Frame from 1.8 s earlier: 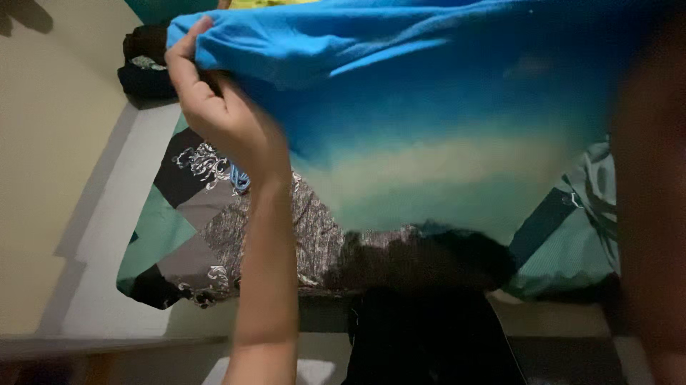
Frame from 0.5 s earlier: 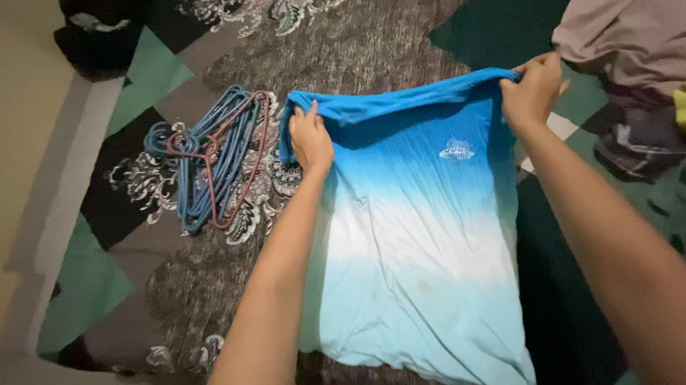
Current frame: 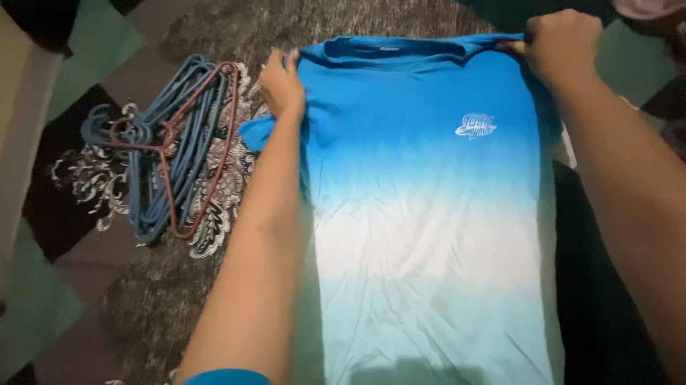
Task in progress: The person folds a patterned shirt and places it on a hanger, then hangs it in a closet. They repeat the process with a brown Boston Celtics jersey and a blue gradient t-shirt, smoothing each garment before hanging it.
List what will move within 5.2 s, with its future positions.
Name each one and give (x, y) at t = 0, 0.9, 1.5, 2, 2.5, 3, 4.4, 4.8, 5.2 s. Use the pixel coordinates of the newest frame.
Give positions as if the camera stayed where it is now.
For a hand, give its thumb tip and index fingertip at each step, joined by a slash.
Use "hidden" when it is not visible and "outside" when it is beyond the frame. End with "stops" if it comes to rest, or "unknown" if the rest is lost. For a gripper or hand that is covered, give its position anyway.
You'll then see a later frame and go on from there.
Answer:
blue gradient t-shirt: (427, 219) (393, 256) (393, 256) (412, 250) (413, 234) (414, 230) (411, 231) (407, 232) (399, 239)
left hand: (294, 54)/(288, 61) (338, 254)/(320, 227) (318, 338)/(296, 316) (331, 373)/(307, 324) (299, 324)/(302, 316) (304, 324)/(290, 314) (262, 348)/(273, 341) (268, 342)/(272, 339) (392, 319)/(375, 288)
right hand: (509, 49)/(538, 40) (406, 243)/(437, 203) (467, 310)/(496, 275) (484, 380)/(518, 340) (542, 378)/(539, 358) (552, 346)/(561, 337) outside/(553, 380) outside/(548, 380) (428, 338)/(437, 297)

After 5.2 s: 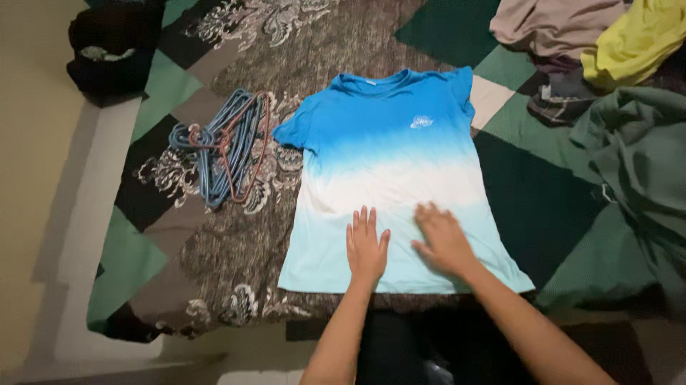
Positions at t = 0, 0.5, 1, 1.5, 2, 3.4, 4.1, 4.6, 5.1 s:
blue gradient t-shirt: (391, 184) (391, 184) (391, 184) (386, 176) (383, 171) (399, 164) stops
left hand: (386, 232)/(370, 210) (392, 216)/(376, 193) (388, 220)/(373, 195) (387, 216)/(372, 191) (389, 215)/(374, 191) (390, 214)/(378, 189) (391, 209)/(378, 185) (368, 156)/(352, 137) (269, 119)/(263, 137)
right hand: (415, 242)/(419, 210) (436, 175)/(447, 143) (394, 138)/(395, 112) (482, 63)/(481, 61) (429, 94)/(433, 82) (507, 73)/(505, 55) (445, 121)/(462, 92) (378, 144)/(391, 113) (386, 121)/(404, 93)

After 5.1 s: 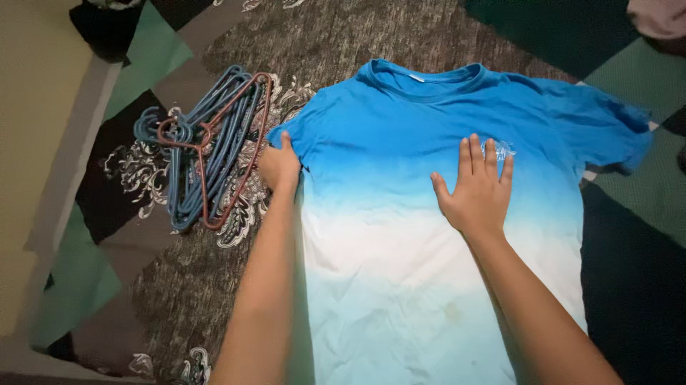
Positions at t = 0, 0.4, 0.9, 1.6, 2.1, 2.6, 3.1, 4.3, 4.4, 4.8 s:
blue gradient t-shirt: (437, 227) (429, 225) (427, 272) (427, 272) (427, 272) (427, 272) (427, 272) outside outside outside
left hand: (286, 138)/(276, 157) (261, 115)/(258, 103) (388, 130)/(376, 107) (379, 147)/(364, 116) (323, 260)/(308, 237) (339, 335)/(326, 306) (334, 376)/(325, 330) outside outside outside/(368, 371)
right hand: (435, 175)/(468, 141) (432, 172)/(464, 137) (426, 173)/(456, 138) (482, 165)/(510, 129) (524, 249)/(551, 222) (487, 337)/(511, 299) outside/(526, 374) outside outside outside

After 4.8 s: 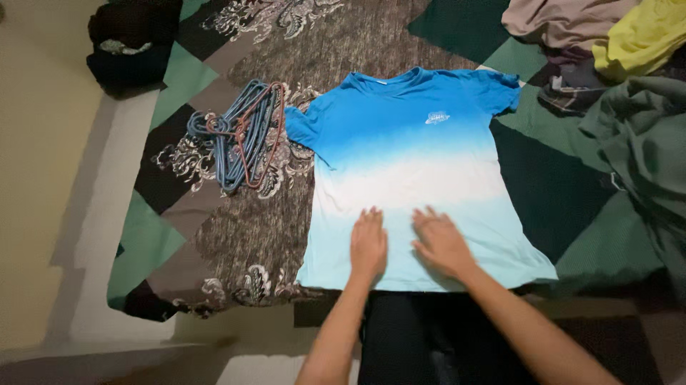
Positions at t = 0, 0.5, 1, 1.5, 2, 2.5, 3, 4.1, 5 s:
blue gradient t-shirt: (407, 180) (407, 180) (407, 180) (407, 180) (407, 180) (407, 180) (407, 180) (407, 180) (375, 232)
red plastic hanger: (257, 135) (257, 135) (257, 135) (257, 135) (257, 135) (257, 135) (252, 164) (311, 82) (373, 130)
left hand: (382, 232)/(379, 212) (327, 222)/(303, 212) (329, 182)/(317, 163) (359, 186)/(346, 165) (330, 161)/(319, 142) (338, 174)/(327, 155) (266, 245)/(256, 251) (313, 190)/(315, 182) (329, 171)/(325, 181)
right hand: (415, 245)/(416, 219) (448, 213)/(461, 182) (389, 180)/(388, 151) (382, 180)/(391, 153) (398, 153)/(398, 131) (407, 133)/(414, 125) (406, 183)/(422, 155) (439, 133)/(421, 153) (459, 148)/(460, 149)

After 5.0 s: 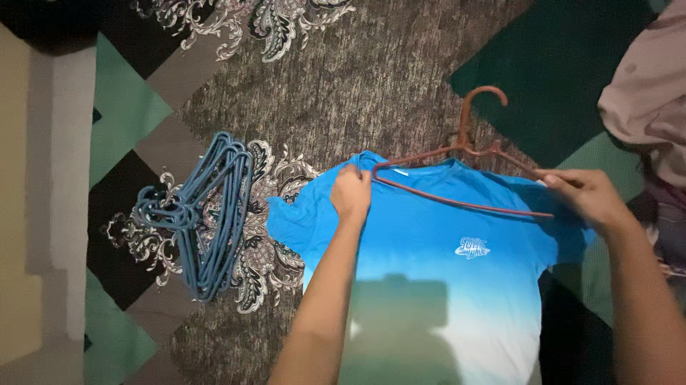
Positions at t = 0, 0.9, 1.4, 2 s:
red plastic hanger: (463, 176) (428, 161) (416, 162) (389, 179)
left hand: (364, 169)/(357, 178) (379, 160)/(373, 171) (378, 160)/(374, 167) (355, 162)/(353, 162)
right hand: (543, 180)/(540, 175) (498, 149)/(492, 146) (493, 146)/(486, 143) (454, 167)/(447, 164)

